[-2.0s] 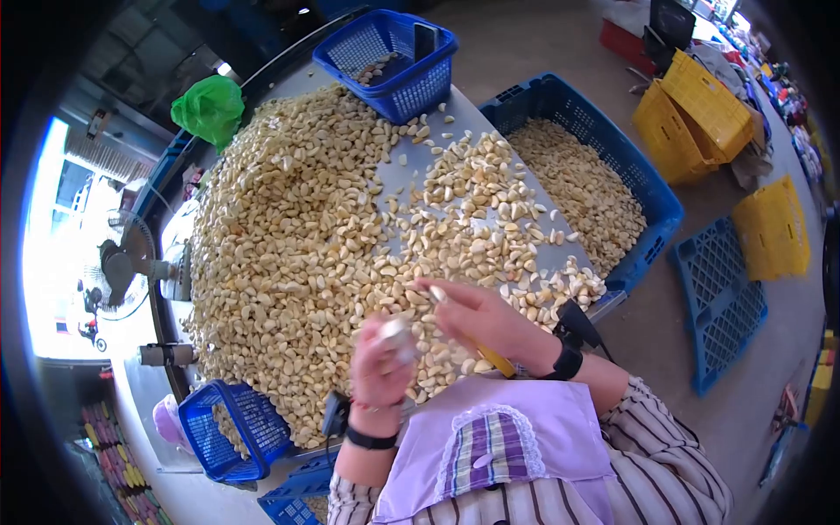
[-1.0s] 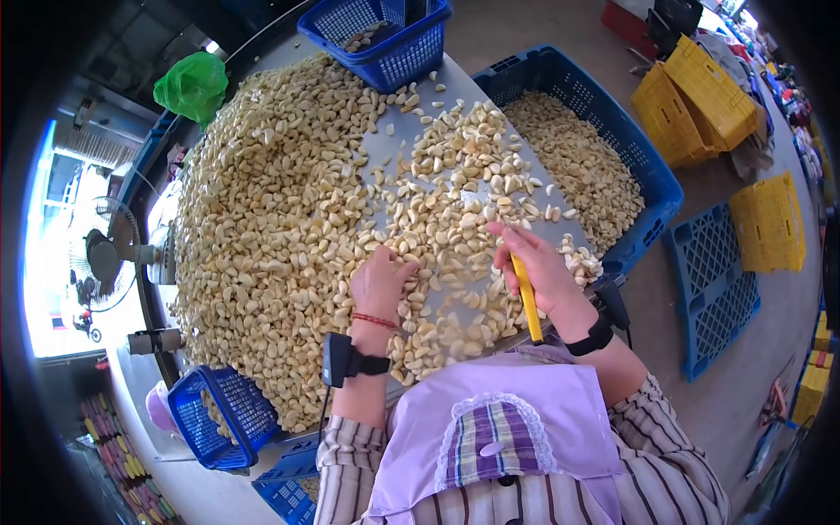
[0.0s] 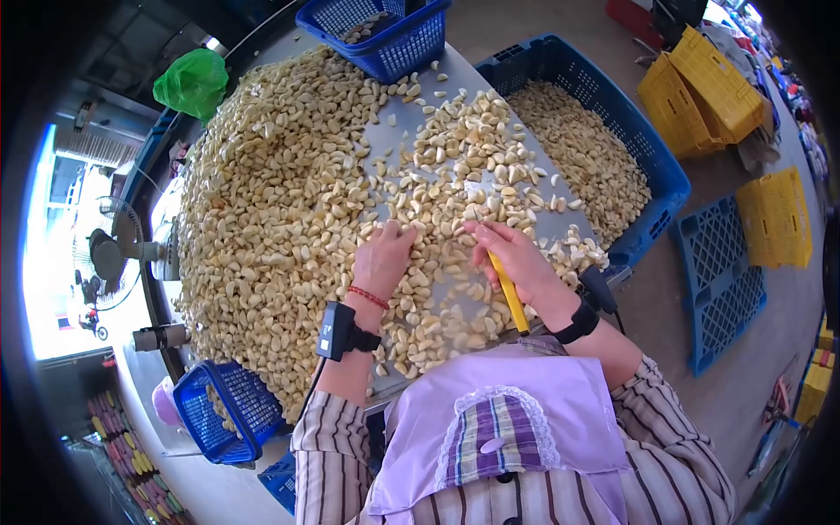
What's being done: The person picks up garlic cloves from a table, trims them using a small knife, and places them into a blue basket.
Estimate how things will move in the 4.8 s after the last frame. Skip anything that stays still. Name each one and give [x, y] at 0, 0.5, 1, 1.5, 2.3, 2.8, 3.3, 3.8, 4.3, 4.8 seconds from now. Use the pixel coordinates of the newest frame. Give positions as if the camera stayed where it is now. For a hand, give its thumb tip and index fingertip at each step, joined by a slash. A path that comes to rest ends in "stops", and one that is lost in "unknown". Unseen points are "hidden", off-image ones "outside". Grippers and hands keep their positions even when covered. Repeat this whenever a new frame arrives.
small yellow-handled knife: [505, 285] [506, 287] [513, 284] [512, 278] [507, 278] [506, 280] [497, 285] [488, 289] stops
left hand: [405, 243]/[413, 235] [429, 261]/[417, 254] [399, 245]/[380, 248] [403, 229]/[402, 225] [405, 263]/[392, 252] [415, 297]/[411, 297] [403, 275]/[400, 272] [390, 288]/[389, 284] [375, 285]/[375, 281] [380, 284]/[372, 281]
right hand: [478, 231]/[465, 232] [480, 231]/[468, 237] [492, 226]/[477, 232] [494, 222]/[477, 223] [485, 221]/[470, 224] [479, 227]/[466, 229] unknown

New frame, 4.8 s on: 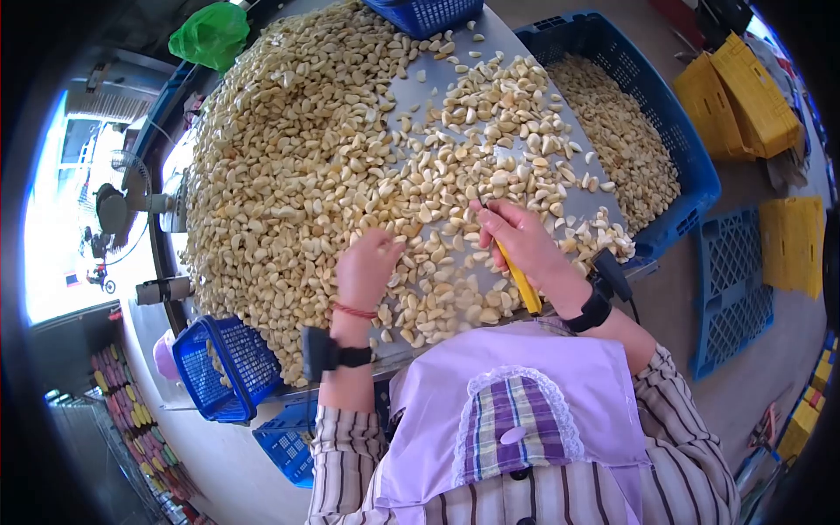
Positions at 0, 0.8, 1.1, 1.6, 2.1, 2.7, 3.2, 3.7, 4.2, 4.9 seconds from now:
small yellow-handled knife: [516, 269] [467, 284] [477, 275] [457, 282] [490, 262] [459, 265] [462, 272] [459, 293] [465, 272] [433, 270]
peeled garlic clove: hidden [394, 286] [391, 289] [384, 302] [367, 280] [353, 260] [364, 287] [360, 309] hidden hidden
left hand: [395, 246]/[386, 242] [418, 277]/[431, 287] [424, 280]/[432, 271] [411, 276]/[413, 264] [166, 352]/[159, 355] [354, 270]/[354, 260] [358, 291]/[360, 278] [363, 309]/[352, 298] [356, 245]/[349, 235] [396, 266]/[389, 261]
right hand: [484, 214]/[471, 211] [445, 297]/[422, 260] [457, 293]/[438, 239] [430, 293]/[418, 242] [467, 211]/[453, 194] [426, 256]/[421, 228] [422, 261]/[408, 240] [415, 270]/[399, 248] [432, 249]/[421, 227] [409, 280]/[399, 231]

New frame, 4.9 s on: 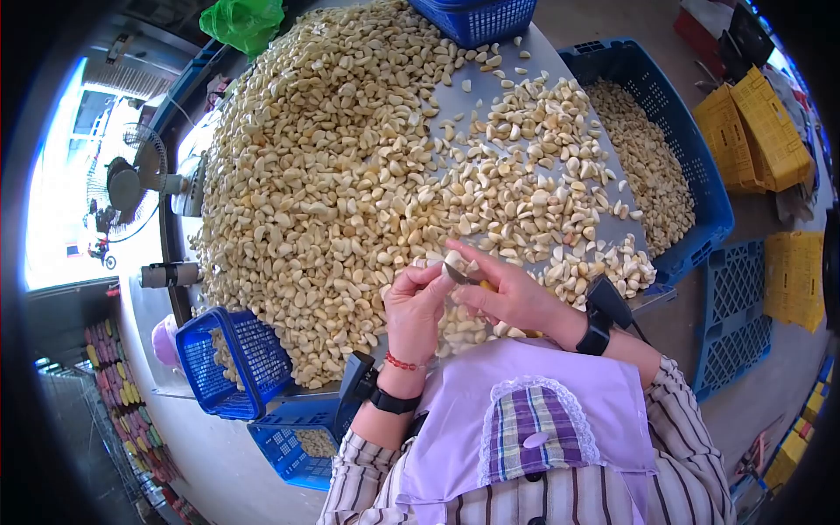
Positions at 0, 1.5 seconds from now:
small yellow-handled knife: [483, 285] [531, 275]
left hand: [444, 277]/[436, 271] [421, 266]/[434, 256]
right hand: [461, 293]/[450, 242] [509, 242]/[498, 209]

